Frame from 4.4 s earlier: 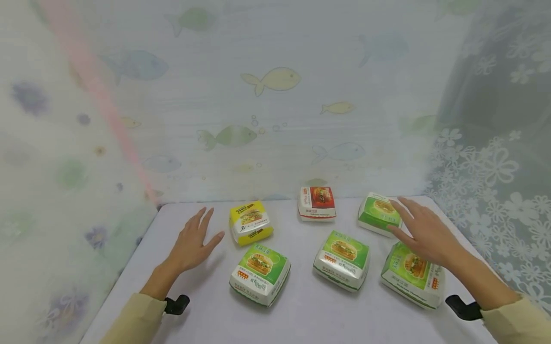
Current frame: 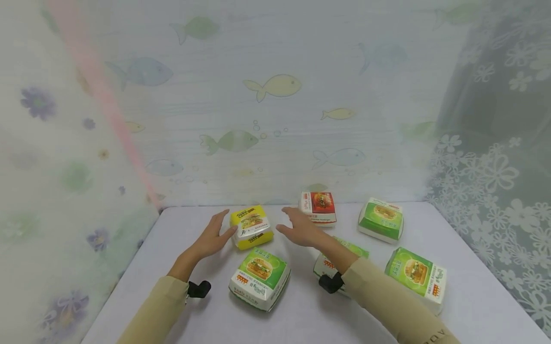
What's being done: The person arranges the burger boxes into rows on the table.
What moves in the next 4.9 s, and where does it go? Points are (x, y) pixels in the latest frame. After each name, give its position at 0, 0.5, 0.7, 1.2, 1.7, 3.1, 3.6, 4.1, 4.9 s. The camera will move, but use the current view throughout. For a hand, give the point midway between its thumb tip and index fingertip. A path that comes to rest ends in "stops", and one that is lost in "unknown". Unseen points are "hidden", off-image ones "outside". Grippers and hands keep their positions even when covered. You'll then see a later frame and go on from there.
right hand: (277, 217) (273, 218) (270, 218) (264, 219) (264, 220) (267, 222) (264, 226) (262, 229) (264, 219)

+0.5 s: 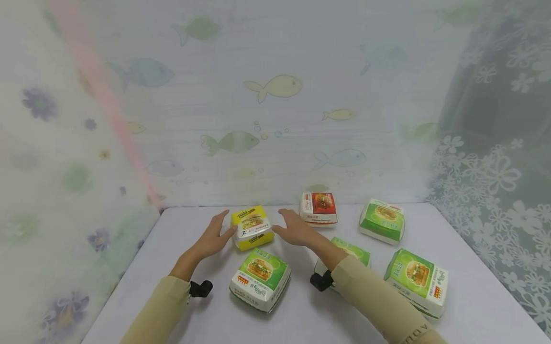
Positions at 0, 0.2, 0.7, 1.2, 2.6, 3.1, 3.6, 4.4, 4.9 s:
right hand: (273, 219) (271, 218) (265, 220) (265, 221) (268, 223) (265, 227) (263, 230) (265, 220) (264, 216)

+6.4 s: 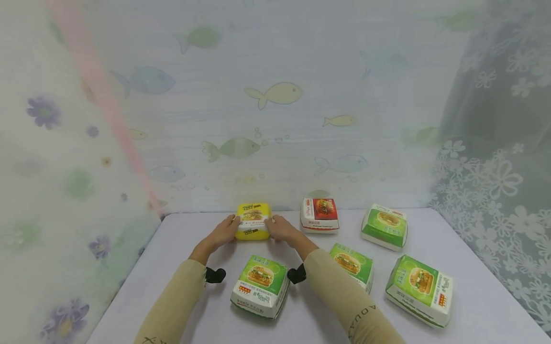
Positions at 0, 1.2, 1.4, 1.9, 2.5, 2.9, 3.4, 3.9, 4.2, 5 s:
green and white burger box: (260, 287) (260, 287) (260, 287) (260, 287) (257, 275) stops
left hand: (237, 217) (235, 240) (235, 246) (236, 253) (237, 256) (239, 261) stops
right hand: (266, 221) (277, 241) (279, 250) (278, 267) (277, 265) (272, 268) (274, 259) (274, 272) stops

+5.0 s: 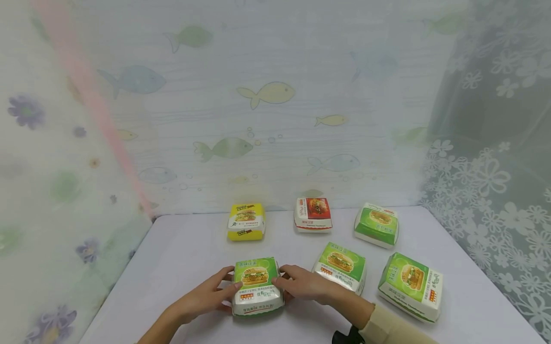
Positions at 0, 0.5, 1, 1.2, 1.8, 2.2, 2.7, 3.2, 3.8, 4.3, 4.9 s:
green and white burger box: (257, 286) (255, 284) (252, 281) (251, 279) (242, 277) (239, 275) (236, 276) (235, 276) (235, 276) (235, 276) (236, 281)
left hand: (237, 275) (235, 273) (232, 270) (231, 269) (223, 266) (221, 266) (218, 265) (218, 264) (218, 264) (217, 259) (225, 251)
right hand: (271, 277) (269, 277) (266, 273) (265, 273) (256, 271) (254, 270) (251, 271) (251, 272) (251, 273) (257, 268) (264, 269)

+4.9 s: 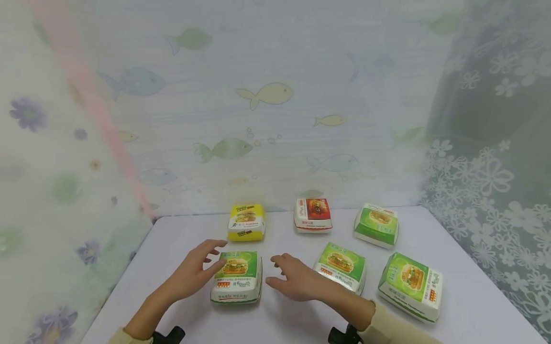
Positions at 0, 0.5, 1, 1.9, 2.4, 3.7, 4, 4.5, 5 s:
left hand: (226, 252) (246, 247) (261, 243) (279, 229) (289, 224) (298, 220) (298, 221) (298, 222) (292, 211)
right hand: (265, 270) (295, 254) (319, 241) (336, 224) (338, 219) (329, 220) (329, 220) (324, 214) (331, 221)

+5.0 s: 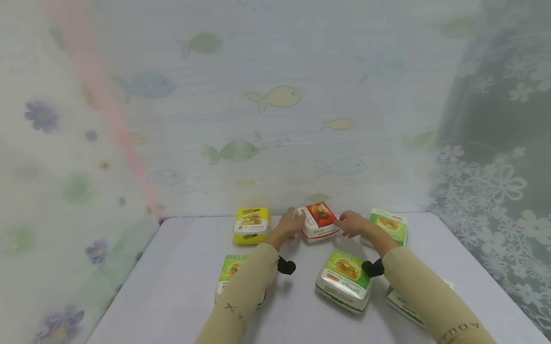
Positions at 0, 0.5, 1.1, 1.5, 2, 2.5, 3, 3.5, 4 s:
left hand: (297, 211) (299, 224) (295, 217) (300, 223) (302, 231) (297, 230) (298, 232) (293, 227) (292, 230)
right hand: (335, 223) (332, 224) (338, 223) (331, 228) (328, 225) (322, 224) (323, 224) (332, 224) (353, 236)

